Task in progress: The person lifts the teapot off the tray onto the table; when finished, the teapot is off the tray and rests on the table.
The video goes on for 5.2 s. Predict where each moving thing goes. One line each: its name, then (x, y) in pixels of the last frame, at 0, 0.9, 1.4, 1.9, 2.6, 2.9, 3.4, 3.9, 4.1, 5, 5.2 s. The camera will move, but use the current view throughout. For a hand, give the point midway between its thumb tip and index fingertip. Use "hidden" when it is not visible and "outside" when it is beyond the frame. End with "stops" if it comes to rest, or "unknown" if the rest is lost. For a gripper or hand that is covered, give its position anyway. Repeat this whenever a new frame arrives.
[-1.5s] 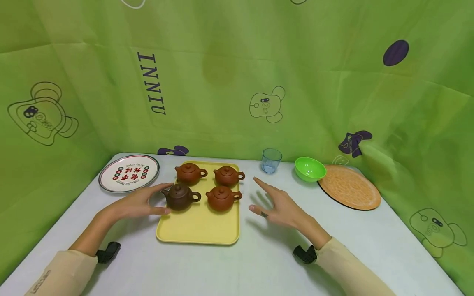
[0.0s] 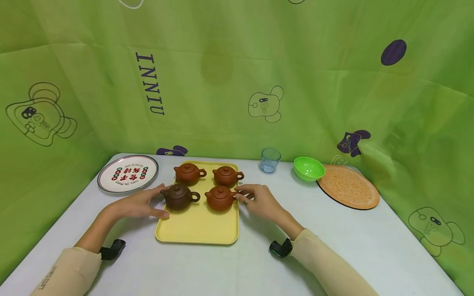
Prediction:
reddish-brown clay teapot: (220, 199) (220, 199) (220, 199) (220, 199) (222, 198) (228, 195) (245, 188) (257, 184) stops
right hand: (234, 194) (235, 195) (235, 196) (235, 197) (238, 196) (244, 193) (260, 186) (273, 182) stops

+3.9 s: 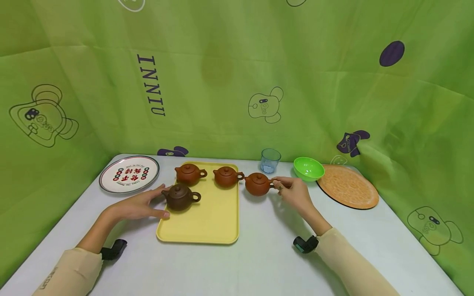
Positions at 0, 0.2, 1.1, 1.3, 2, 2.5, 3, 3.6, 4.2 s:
right hand: (273, 182) (275, 182) (275, 181) (276, 181) (277, 179) (276, 172) (255, 175) (227, 186) (208, 194)

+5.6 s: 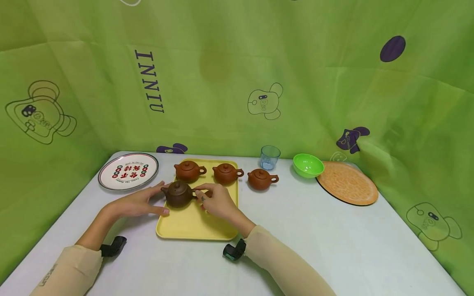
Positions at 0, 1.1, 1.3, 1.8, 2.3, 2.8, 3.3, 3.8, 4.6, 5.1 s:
dark brown clay teapot: (179, 195) (179, 195) (178, 195) (184, 193) (196, 191) (211, 187) (230, 185) (250, 181) (280, 178) (290, 177)
right hand: (193, 192) (193, 191) (194, 192) (201, 188) (213, 186) (228, 183) (247, 182) (268, 180) (298, 177) (308, 176)

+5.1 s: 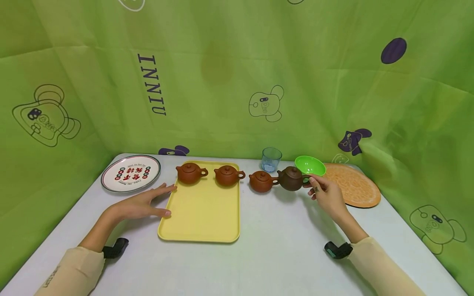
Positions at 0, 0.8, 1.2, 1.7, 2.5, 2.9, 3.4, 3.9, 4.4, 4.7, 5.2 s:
right hand: (309, 177) (316, 181) (315, 182) (313, 183) (312, 183) (313, 181) (307, 171) (282, 169) (258, 171) (248, 172) (239, 173)

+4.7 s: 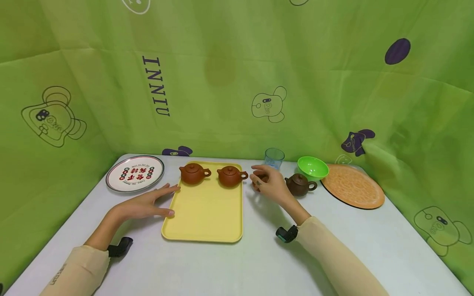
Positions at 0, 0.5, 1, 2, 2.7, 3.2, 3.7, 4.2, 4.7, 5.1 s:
reddish-brown clay teapot: (230, 176) (230, 176) (229, 177) (229, 177) (230, 178) (230, 181) (231, 183) (237, 186) (244, 192) (252, 196)
right hand: (250, 172) (242, 173) (240, 177) (238, 180) (238, 179) (240, 179) (244, 179) (251, 183) (258, 189) (267, 193)

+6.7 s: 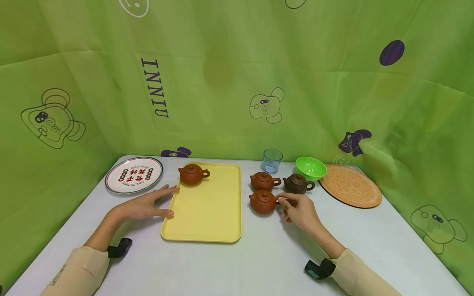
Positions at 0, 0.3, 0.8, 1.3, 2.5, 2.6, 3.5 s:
right hand: (279, 199) (279, 199) (280, 199) (277, 190) (227, 178) (225, 177) (212, 172)

